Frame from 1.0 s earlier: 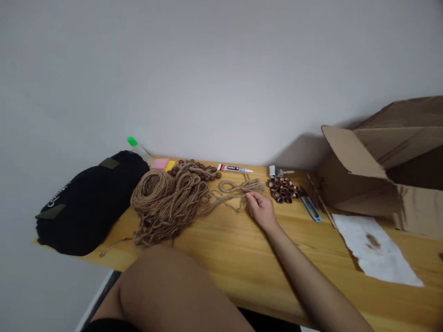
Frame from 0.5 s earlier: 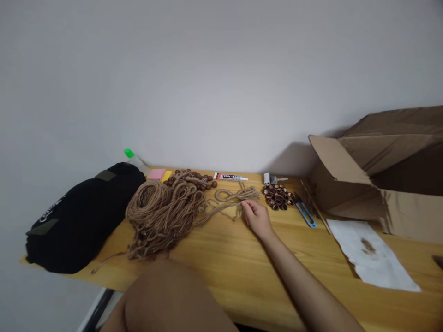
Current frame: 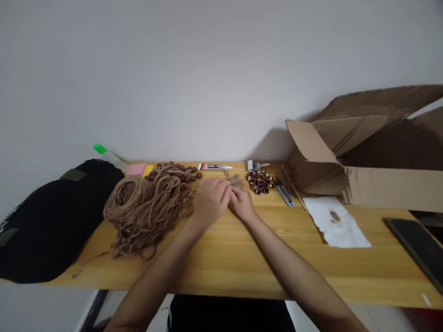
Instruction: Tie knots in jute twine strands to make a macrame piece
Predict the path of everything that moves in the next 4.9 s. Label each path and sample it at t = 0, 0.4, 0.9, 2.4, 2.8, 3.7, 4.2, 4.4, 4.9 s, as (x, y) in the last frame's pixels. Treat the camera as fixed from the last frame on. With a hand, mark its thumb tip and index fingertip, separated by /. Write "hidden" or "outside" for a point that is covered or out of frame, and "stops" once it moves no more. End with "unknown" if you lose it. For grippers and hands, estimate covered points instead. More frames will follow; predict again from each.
jute twine strand being knotted: (230, 187) (225, 192) (225, 194) (222, 198) (221, 198) (225, 193) stops
right hand: (228, 190)/(224, 194) (228, 189)/(224, 194) (228, 190)/(223, 194) (222, 197)/(223, 207) (221, 200)/(217, 200) (225, 194)/(222, 196) (224, 196)/(221, 198) stops

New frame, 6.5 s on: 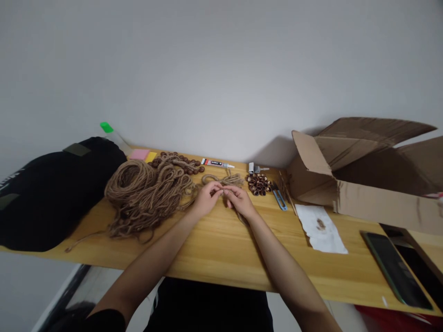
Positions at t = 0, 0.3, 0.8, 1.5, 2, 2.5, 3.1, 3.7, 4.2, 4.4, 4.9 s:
left hand: (222, 191)/(222, 189) (221, 191)/(220, 189) (222, 193)/(223, 195) (224, 196)/(227, 192) (224, 193)/(227, 195) (226, 194)/(226, 199) stops

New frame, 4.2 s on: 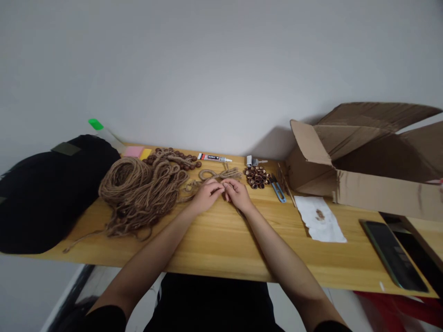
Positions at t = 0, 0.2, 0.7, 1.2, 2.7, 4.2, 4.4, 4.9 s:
left hand: (223, 189)/(225, 192) (223, 189)/(224, 193) (223, 190)/(223, 193) (218, 188)/(216, 191) (223, 190)/(223, 196) (221, 190)/(222, 191) (220, 190)/(223, 191) (212, 190)/(224, 189)

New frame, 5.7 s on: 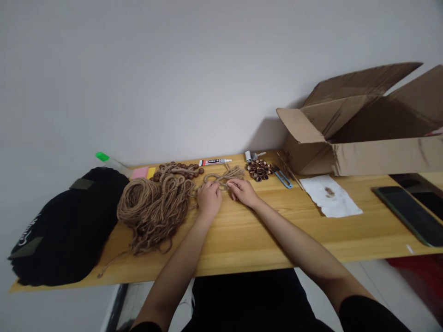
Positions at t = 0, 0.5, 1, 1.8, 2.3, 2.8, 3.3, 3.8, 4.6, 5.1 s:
jute twine strand being knotted: (224, 186) (223, 186) (221, 188) (219, 188) (219, 187) (220, 187) (228, 182) (228, 184) (222, 189) (202, 204)
left hand: (216, 188)/(221, 186) (217, 189)/(220, 184) (210, 189)/(217, 183) (208, 186)/(200, 168) (208, 185)/(200, 170) (211, 182)/(203, 173) (231, 191)/(235, 193) (229, 189)/(232, 192) (215, 200)/(216, 200) (167, 231)/(169, 230)

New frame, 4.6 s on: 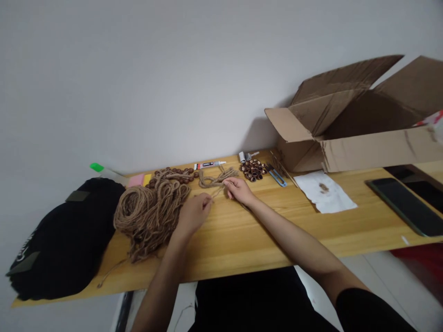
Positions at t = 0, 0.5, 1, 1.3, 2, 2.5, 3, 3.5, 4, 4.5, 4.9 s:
jute twine strand being knotted: (217, 192) (198, 208) (184, 213) (182, 208) (190, 220) (194, 226) (193, 225) (183, 230) stops
left hand: (210, 203)/(212, 203) (163, 238)/(166, 237) (122, 260)/(121, 258) (102, 247)/(103, 245) (73, 289)/(76, 289) (135, 275)/(134, 260) (121, 269)/(117, 271) (87, 316)/(86, 317) (100, 327)/(97, 322) (97, 331)/(90, 325) (105, 327)/(96, 320)

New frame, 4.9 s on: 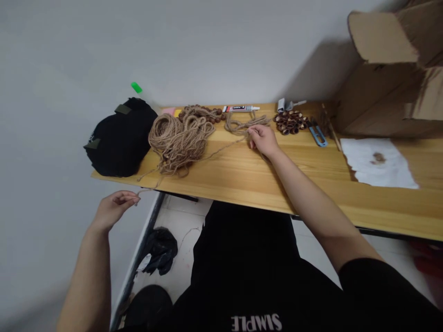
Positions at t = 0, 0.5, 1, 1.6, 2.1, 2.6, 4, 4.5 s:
jute twine strand being knotted: (200, 160) (201, 160) (200, 160) (200, 161) (192, 157) (191, 154) (188, 160) (188, 163)
left hand: (140, 200)/(136, 196) (142, 201)/(142, 199) (143, 200)/(137, 196) (142, 195)/(140, 194) (112, 193)/(111, 191) (103, 193)/(105, 186) (109, 197)/(112, 200) (111, 197)/(111, 198)

